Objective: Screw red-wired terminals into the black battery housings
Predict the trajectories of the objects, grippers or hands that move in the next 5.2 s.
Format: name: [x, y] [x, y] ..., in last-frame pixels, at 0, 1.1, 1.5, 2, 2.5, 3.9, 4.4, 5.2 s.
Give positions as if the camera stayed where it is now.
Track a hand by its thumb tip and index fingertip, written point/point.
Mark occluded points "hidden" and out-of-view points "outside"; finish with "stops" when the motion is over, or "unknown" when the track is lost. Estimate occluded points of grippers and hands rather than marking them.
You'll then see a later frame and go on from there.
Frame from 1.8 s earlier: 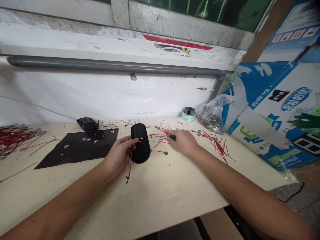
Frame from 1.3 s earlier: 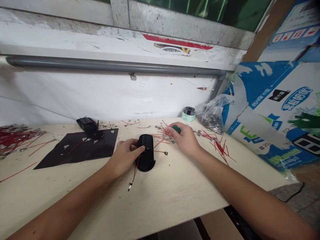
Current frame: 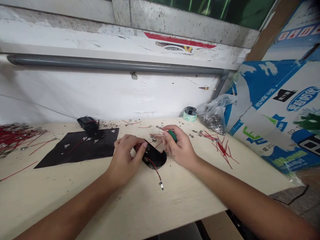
green-handled screwdriver: [171, 135] [160, 141] [160, 140] [162, 140] [166, 135] [165, 143] stops
left hand: [146, 144]/[148, 147] [149, 149]/[151, 152] [149, 149]/[151, 154] [151, 150]/[152, 154] [150, 146]/[148, 139] [150, 147]/[150, 152] [151, 150]/[153, 156] [152, 150]/[152, 156]
right hand: [163, 133]/[161, 133] [154, 142]/[157, 148] [155, 141]/[160, 148] [155, 141]/[155, 144] [159, 133]/[164, 141] [154, 142]/[159, 150] stops

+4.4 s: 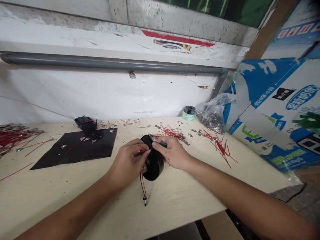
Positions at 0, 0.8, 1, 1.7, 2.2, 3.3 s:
black battery housing with red wires: [152, 159] [151, 158] [149, 155] [148, 153] [149, 156] [146, 152]
green-handled screwdriver: [163, 144] [163, 144] [163, 142] [159, 139] [155, 146] [162, 139]
left hand: [150, 150]/[151, 156] [150, 150]/[151, 156] [151, 149]/[149, 147] [147, 147]/[151, 143] [152, 148]/[153, 141] [146, 145]/[148, 141]
right hand: [152, 143]/[157, 151] [152, 142]/[157, 150] [152, 140]/[158, 147] [156, 138]/[159, 137] [151, 143]/[156, 153] [157, 135]/[161, 147]

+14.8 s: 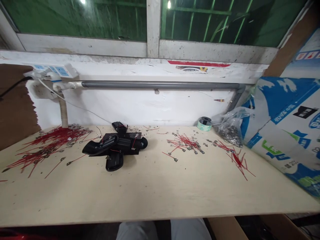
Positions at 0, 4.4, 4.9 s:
black battery housing with red wires: [101, 145] [98, 152] [121, 149]

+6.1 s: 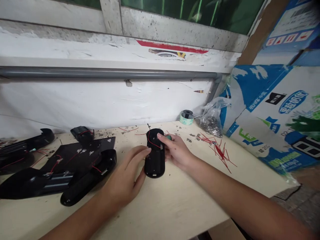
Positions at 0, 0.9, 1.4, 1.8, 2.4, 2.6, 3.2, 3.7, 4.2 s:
green-handled screwdriver: [168, 138] [169, 141] [156, 153] [155, 155] [155, 159] [156, 156] [156, 152] [151, 158] [151, 158]
black battery housing with red wires: [155, 153] [149, 150] [152, 179] [144, 172] [141, 179] [143, 178] [139, 184] [138, 192] [138, 192]
left hand: [144, 168]/[151, 150] [142, 155]/[133, 143] [141, 156]/[137, 146] [144, 159]/[144, 150] [147, 162]/[149, 159] [148, 162]/[151, 160] [147, 162]/[148, 164] [150, 168]/[152, 173] [151, 167]/[154, 173]
right hand: [158, 134]/[161, 143] [157, 138]/[162, 140] [149, 161]/[151, 162] [144, 156]/[150, 161] [146, 161]/[143, 161] [147, 156]/[146, 157] [147, 153]/[149, 155] [145, 157]/[150, 164] [144, 159]/[151, 170]

